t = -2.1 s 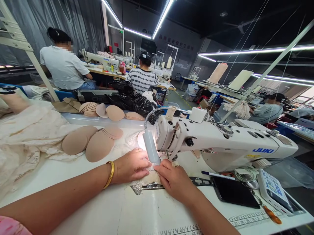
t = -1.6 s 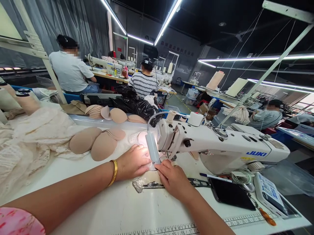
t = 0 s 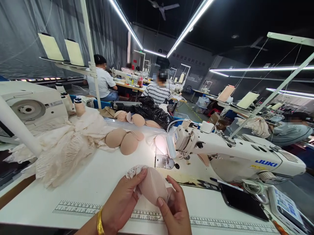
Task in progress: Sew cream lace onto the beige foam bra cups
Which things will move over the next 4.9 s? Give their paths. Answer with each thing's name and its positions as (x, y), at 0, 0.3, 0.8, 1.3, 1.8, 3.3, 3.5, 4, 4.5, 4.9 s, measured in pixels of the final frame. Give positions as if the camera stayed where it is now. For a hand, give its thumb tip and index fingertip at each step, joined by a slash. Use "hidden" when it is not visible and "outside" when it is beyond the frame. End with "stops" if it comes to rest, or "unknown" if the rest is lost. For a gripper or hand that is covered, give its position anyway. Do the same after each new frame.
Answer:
beige foam bra cup with cream lace: (153, 185) (155, 185) (159, 184) (167, 190) (167, 176) (167, 171) (167, 170) (169, 167) (170, 165) (169, 164)
left hand: (149, 167)/(151, 170) (151, 167)/(154, 169) (159, 167)/(163, 171) (157, 199)/(157, 207) (159, 179)/(158, 185) unknown
right hand: (162, 196)/(165, 177) (165, 192)/(169, 174) (166, 191)/(172, 173) (172, 182)/(168, 183) (178, 170)/(169, 172) (178, 172)/(169, 172) (175, 176)/(169, 177) (179, 171)/(171, 171) (182, 165)/(175, 163) (183, 167)/(176, 163)

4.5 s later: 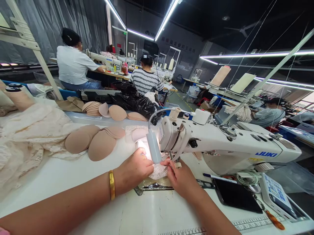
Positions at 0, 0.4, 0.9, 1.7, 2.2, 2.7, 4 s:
beige foam bra cup with cream lace: (156, 168) (155, 167) (153, 173) (153, 170) (155, 171) (156, 171) (151, 161)
left hand: (147, 166)/(146, 174) (146, 172)/(144, 176) (139, 186)/(145, 183) (137, 171)/(141, 177) (138, 171)/(141, 178) (138, 171)/(142, 177) (145, 164)/(147, 169)
right hand: (170, 167)/(162, 165) (171, 169)/(163, 165) (169, 175)/(159, 177) (167, 171)/(157, 161) (170, 170)/(161, 163) (172, 167)/(166, 162) (166, 174)/(156, 169)

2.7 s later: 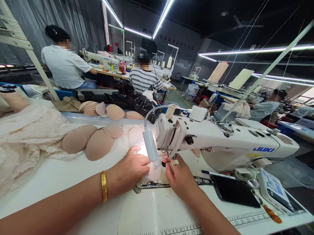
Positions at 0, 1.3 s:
beige foam bra cup with cream lace: (154, 169) (149, 159)
left hand: (137, 169)/(140, 175) (143, 162)/(145, 168)
right hand: (170, 165)/(163, 160) (164, 172)/(154, 167)

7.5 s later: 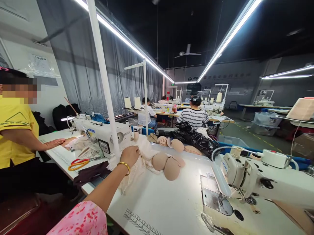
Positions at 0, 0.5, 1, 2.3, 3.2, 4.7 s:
cream lace piece: (137, 160) hidden hidden (211, 217) (195, 227) outside
beige foam bra cup: (159, 161) (159, 161) (159, 161) (159, 161) (162, 158) outside

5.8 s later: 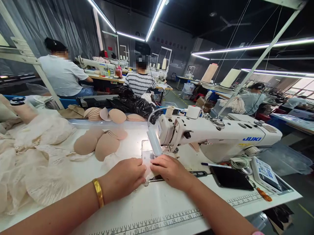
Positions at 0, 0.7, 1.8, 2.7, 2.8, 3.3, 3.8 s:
cream lace piece: (145, 167) (150, 170) (154, 165) (124, 182) (126, 196) (123, 193) (127, 191)
beige foam bra cup: (148, 168) (153, 169) (156, 164) (131, 192) (127, 209) (136, 220) (140, 219)
left hand: (143, 173)/(138, 178) (148, 172)/(149, 178) (152, 162)/(153, 166) (140, 211)/(146, 208) (128, 197)/(139, 195) (128, 188)/(132, 182) (133, 190)/(140, 183)
right hand: (160, 168)/(151, 171) (163, 173)/(155, 178) (164, 166)/(157, 164) (142, 188)/(143, 171) (142, 206)/(142, 185) (155, 212)/(158, 186) (156, 210)/(158, 184)

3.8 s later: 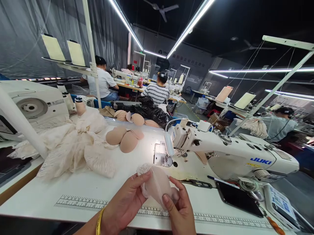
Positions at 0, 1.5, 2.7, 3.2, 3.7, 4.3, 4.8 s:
cream lace piece: (146, 174) (163, 188) (166, 180) (166, 173) (169, 167) (167, 165) (167, 168)
beige foam bra cup: (159, 186) (165, 170) (166, 166) (165, 164) (167, 162) (166, 162) (167, 169)
left hand: (154, 171)/(156, 170) (158, 175)/(160, 183) (156, 166)/(158, 170) (153, 163)/(156, 167) (161, 160)/(159, 167) (158, 169)/(161, 167) (155, 170)/(159, 170)
right hand: (166, 193)/(167, 178) (175, 166)/(167, 167) (175, 167)/(168, 167) (174, 172)/(168, 174) (179, 165)/(173, 162) (178, 168)/(170, 160) (175, 166)/(168, 166)

